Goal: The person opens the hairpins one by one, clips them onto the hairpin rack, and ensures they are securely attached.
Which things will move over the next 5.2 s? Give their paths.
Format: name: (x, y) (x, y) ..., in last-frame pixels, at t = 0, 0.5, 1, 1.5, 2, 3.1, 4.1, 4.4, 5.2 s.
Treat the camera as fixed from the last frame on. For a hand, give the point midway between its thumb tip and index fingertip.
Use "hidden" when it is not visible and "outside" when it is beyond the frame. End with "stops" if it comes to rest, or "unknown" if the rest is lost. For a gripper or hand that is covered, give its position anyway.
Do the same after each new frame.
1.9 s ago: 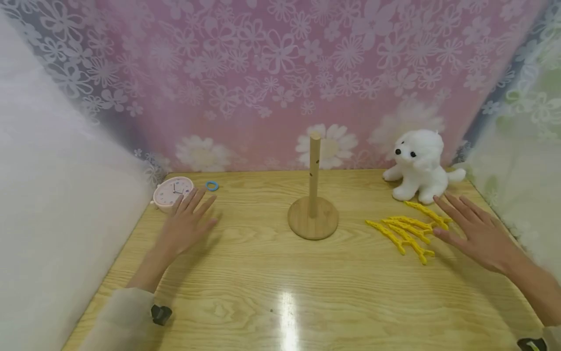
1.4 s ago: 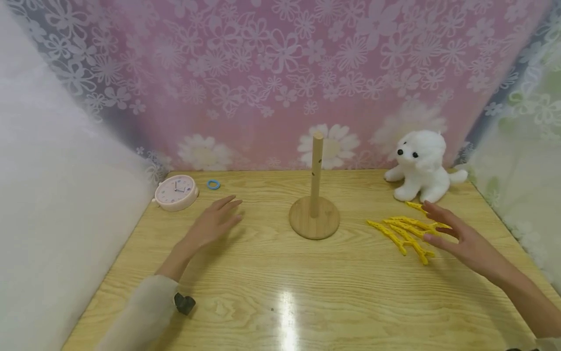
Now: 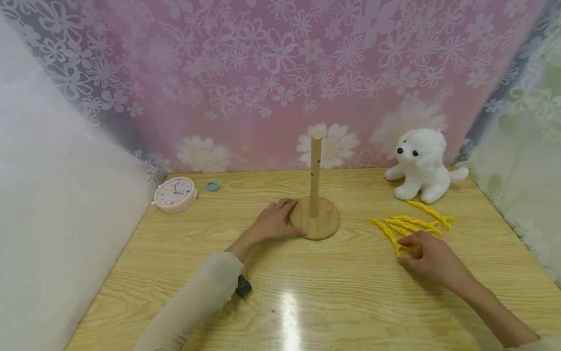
yellow hairpin: (389, 235) (389, 236) (383, 238) (385, 236) (385, 234) (367, 216) (349, 205) (340, 206) (322, 207)
right hand: (401, 252) (395, 252) (399, 254) (402, 238) (400, 239) (386, 219) (368, 208) (359, 206) (340, 207)

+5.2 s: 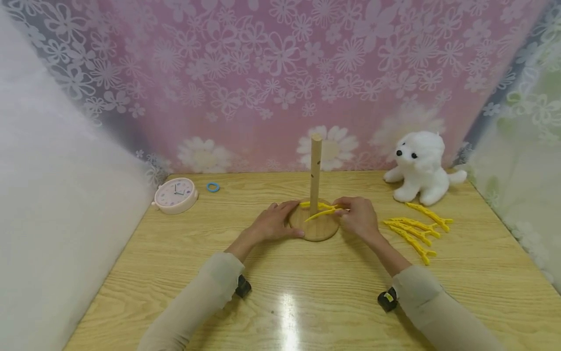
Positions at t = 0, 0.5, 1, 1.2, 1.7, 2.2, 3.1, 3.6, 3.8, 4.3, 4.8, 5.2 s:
right hand: (340, 208) (336, 209) (335, 213) (334, 214) (335, 214) (350, 213) (415, 223) (426, 247) (428, 250) (428, 255) (432, 246) (436, 234)

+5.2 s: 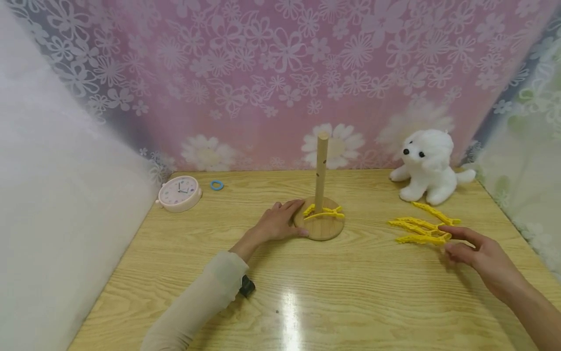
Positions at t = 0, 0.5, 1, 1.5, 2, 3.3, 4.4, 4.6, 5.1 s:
yellow hairpin: (422, 239) (425, 232) (421, 222) (393, 207) (367, 201) (323, 201) (323, 205) stops
right hand: (444, 235) (449, 232) (446, 220) (417, 209) (387, 201) (342, 199) (342, 202) (347, 199) (381, 200)

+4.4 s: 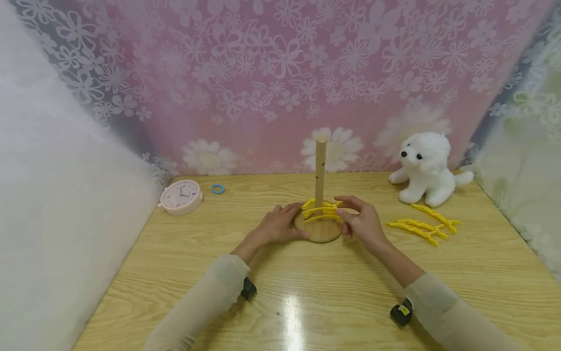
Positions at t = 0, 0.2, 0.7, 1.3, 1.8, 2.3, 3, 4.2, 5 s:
yellow hairpin: (415, 230) (415, 230) (415, 230) (415, 230) (415, 230) (409, 227) (404, 224) (386, 207) (351, 193)
right hand: (341, 203) (346, 201) (379, 202) (412, 219) (428, 230) (426, 238) (425, 233) (411, 209) (374, 193)

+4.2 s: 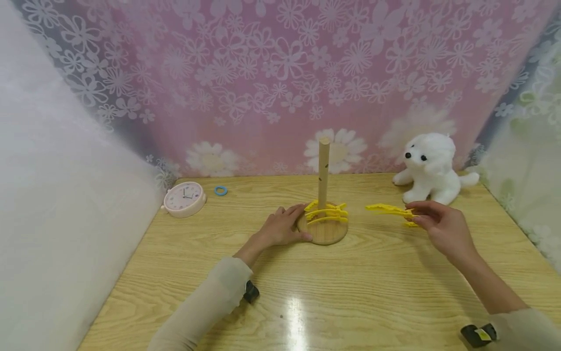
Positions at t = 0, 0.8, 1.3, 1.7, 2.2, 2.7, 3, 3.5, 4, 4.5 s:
yellow hairpin: (390, 210) (354, 196) (332, 198) (326, 199) (323, 199) (323, 200) (324, 202) stops
right hand: (415, 211) (378, 195) (354, 195) (345, 196) (344, 197) (343, 198) (344, 198) (346, 199) (355, 197) (391, 203)

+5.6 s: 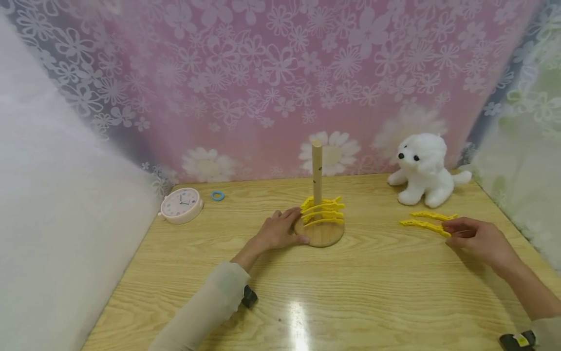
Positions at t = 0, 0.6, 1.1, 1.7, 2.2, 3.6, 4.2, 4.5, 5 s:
yellow hairpin: (426, 225) (419, 225) (416, 227) (411, 227) (396, 216) (367, 187) (334, 189) (321, 191) (315, 195)
right hand: (448, 232) (443, 231) (439, 231) (431, 224) (419, 218) (391, 188) (357, 187) (345, 188) (338, 192)

